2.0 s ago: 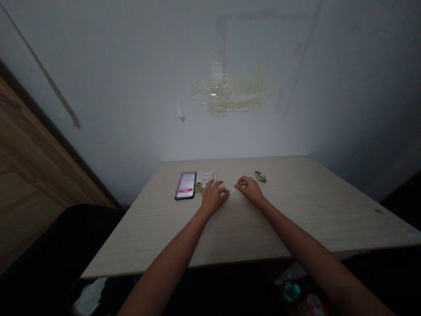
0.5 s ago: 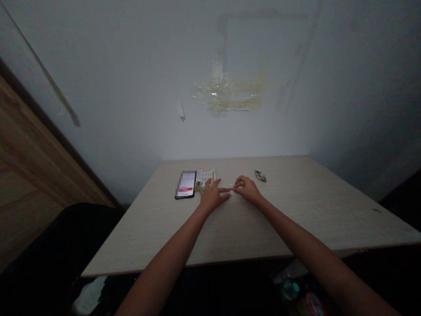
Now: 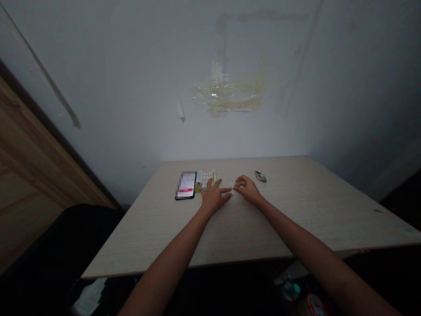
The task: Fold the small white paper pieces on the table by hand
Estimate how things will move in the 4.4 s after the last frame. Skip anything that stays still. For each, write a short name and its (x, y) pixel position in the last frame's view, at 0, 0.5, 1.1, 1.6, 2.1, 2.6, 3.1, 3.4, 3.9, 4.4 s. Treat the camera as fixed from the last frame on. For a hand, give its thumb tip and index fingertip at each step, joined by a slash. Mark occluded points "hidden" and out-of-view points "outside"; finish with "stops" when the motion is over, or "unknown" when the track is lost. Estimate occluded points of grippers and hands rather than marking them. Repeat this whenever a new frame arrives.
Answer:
right hand: (235, 188)/(237, 182) (235, 190)/(235, 187) (235, 191)/(238, 189) (234, 190)/(236, 188) (233, 193)/(235, 191) (232, 195)/(235, 191) (232, 196)/(234, 193) (234, 192)/(237, 190) stops

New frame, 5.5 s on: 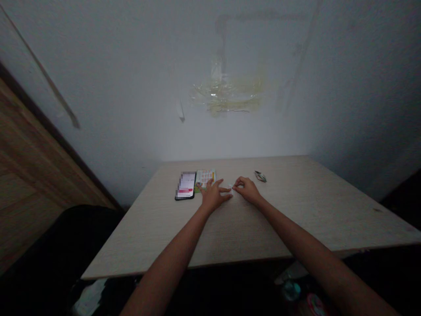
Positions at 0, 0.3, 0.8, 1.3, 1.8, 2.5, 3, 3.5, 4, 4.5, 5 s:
left hand: (232, 196)/(230, 191) (233, 196)/(231, 193) (232, 197)/(231, 194) (229, 195)/(231, 191) (230, 193)/(230, 190) (230, 193)/(231, 190) (228, 193)/(229, 188) (227, 193)/(228, 191) (227, 191)/(227, 191) (228, 188)/(228, 189) (229, 188)/(228, 189)

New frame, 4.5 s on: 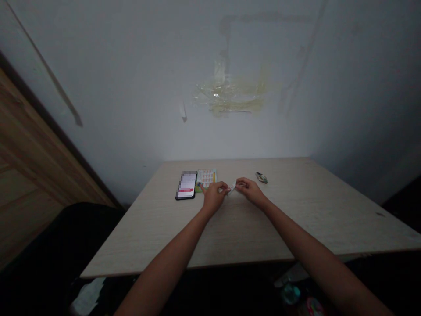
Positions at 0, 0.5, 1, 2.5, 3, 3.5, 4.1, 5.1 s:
folded printed paper model: (262, 177) (262, 177) (262, 177) (262, 177) (262, 177) (262, 177) (262, 177) (249, 180)
right hand: (236, 187)/(235, 184) (234, 189)/(234, 190) (234, 189)/(233, 190) (234, 189)/(235, 193) (234, 189)/(235, 193) (234, 189)/(234, 192) (237, 186)/(236, 186) (252, 185)/(247, 178)

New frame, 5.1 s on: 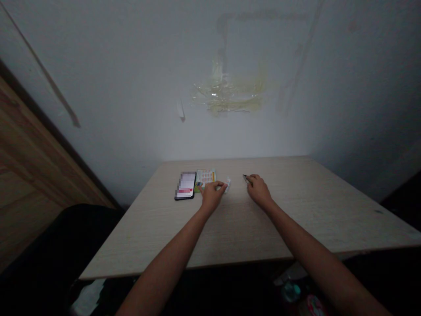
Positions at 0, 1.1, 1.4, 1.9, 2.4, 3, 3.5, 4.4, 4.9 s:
folded printed paper model: (248, 179) (240, 181) (236, 183) (235, 183) (234, 184) (233, 186) (232, 192) stops
right hand: (251, 184)/(246, 177) (244, 180)/(245, 182) (237, 181)/(240, 183) (236, 185)/(238, 180) (236, 187)/(236, 178) (234, 188)/(235, 179) (232, 193)/(233, 182) (234, 196)/(232, 182) (235, 197)/(235, 182)

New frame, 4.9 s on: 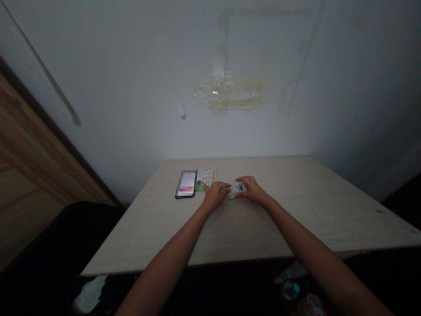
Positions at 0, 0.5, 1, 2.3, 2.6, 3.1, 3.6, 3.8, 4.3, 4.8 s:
left hand: (230, 189)/(232, 188) (231, 197)/(231, 187) (229, 195)/(230, 186) (229, 194)/(229, 188) (229, 195)/(230, 189) (229, 196)/(231, 190) (229, 195)/(230, 189) (228, 195)/(230, 188) (227, 191)/(230, 192) (227, 190)/(230, 193)
right hand: (236, 196)/(236, 181) (238, 196)/(238, 183) (237, 195)/(236, 182) (238, 196)/(236, 187) (238, 195)/(236, 189) (238, 195)/(237, 189) (237, 194)/(236, 188) (237, 194)/(236, 187) (236, 193)/(236, 192) (236, 192)/(235, 192)

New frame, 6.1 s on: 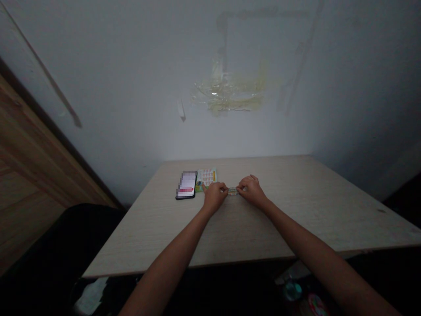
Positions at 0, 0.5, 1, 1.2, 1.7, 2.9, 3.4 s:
folded printed paper model: (233, 190) (233, 190) (237, 184) (246, 179) (257, 174) stops
left hand: (227, 190)/(228, 192) (227, 189)/(228, 189) (225, 187)/(227, 185) (224, 188)/(226, 186) (224, 189)/(227, 188) (222, 188)/(220, 183) (220, 188)/(216, 181)
right hand: (238, 188)/(239, 190) (236, 191)/(234, 186) (240, 187)/(241, 185) (248, 182)/(248, 180) (258, 177)/(260, 179) (259, 177)/(259, 177) (238, 191)/(235, 187)

